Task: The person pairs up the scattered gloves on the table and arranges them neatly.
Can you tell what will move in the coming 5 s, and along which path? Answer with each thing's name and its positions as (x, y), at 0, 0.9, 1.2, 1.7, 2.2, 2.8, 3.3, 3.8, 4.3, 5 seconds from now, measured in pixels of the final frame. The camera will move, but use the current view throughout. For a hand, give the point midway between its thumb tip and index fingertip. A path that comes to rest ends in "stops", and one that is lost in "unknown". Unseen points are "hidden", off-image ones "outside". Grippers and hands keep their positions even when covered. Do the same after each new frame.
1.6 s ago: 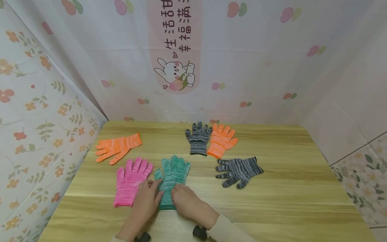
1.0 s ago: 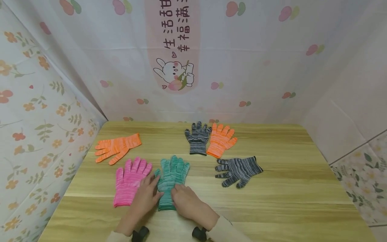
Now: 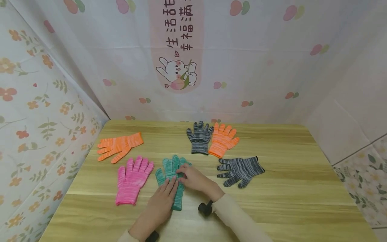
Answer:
right hand: (178, 176) (184, 161) (187, 163) (186, 161) (190, 166) (172, 166) (174, 164) (180, 190) (178, 205) (183, 200)

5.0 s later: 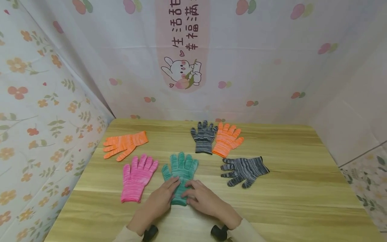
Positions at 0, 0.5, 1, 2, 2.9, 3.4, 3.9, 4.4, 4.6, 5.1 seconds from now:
dark gray striped glove: (246, 169) (242, 169) (244, 172) (228, 178) (225, 183) (223, 182) stops
left hand: (179, 189) (181, 190) (181, 190) (180, 186) (222, 203) (222, 204) (220, 200) (216, 170) (209, 160) (207, 152)
right hand: (187, 199) (249, 162) (265, 172) (249, 194) (233, 199) (231, 202) (229, 199) stops

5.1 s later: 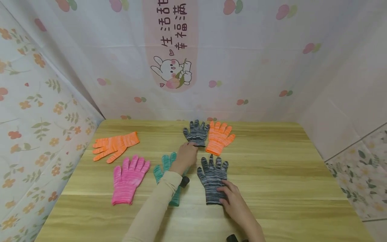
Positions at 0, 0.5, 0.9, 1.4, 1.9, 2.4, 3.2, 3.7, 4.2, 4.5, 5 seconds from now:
dark gray striped glove: (196, 136) (205, 137) (215, 142) (218, 152) (218, 168) (215, 177) stops
left hand: (199, 151) (207, 131) (217, 137) (220, 149) (221, 160) (220, 194) (217, 203) (208, 197) (209, 199) (210, 200) (213, 193)
right hand: (220, 196) (220, 196) (221, 197) (221, 196) (221, 196) (223, 194) (225, 199) (229, 188) (225, 190) stops

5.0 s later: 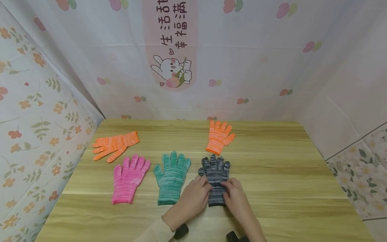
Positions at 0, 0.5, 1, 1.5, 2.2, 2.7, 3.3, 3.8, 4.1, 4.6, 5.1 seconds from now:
orange knit glove: (219, 137) (219, 137) (219, 137) (219, 137) (219, 137) (219, 137) (219, 138) (219, 138) (219, 137) (218, 134) (234, 143)
left hand: (213, 192) (215, 182) (215, 182) (219, 191) (219, 194) (218, 197) (214, 155) (212, 155) (211, 156) (221, 147) (237, 130)
right hand: (224, 188) (222, 179) (220, 179) (220, 179) (222, 173) (217, 154) (223, 151) (220, 152) (217, 149) (223, 141) (243, 129)

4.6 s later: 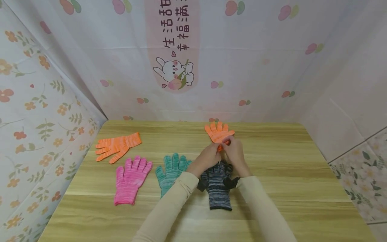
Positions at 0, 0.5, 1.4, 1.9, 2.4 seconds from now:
orange knit glove: (220, 135) (236, 144) (261, 177) (263, 186) (265, 182)
left hand: (222, 148) (239, 132) unknown
right hand: (225, 143) (244, 131) (269, 198) (269, 213) (271, 209)

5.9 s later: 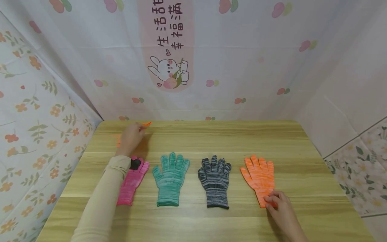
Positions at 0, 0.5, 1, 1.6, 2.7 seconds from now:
orange knit glove: (123, 138) (198, 135) (266, 149) (264, 179) hidden
left hand: (146, 130) (205, 120) (270, 148) (267, 200) unknown

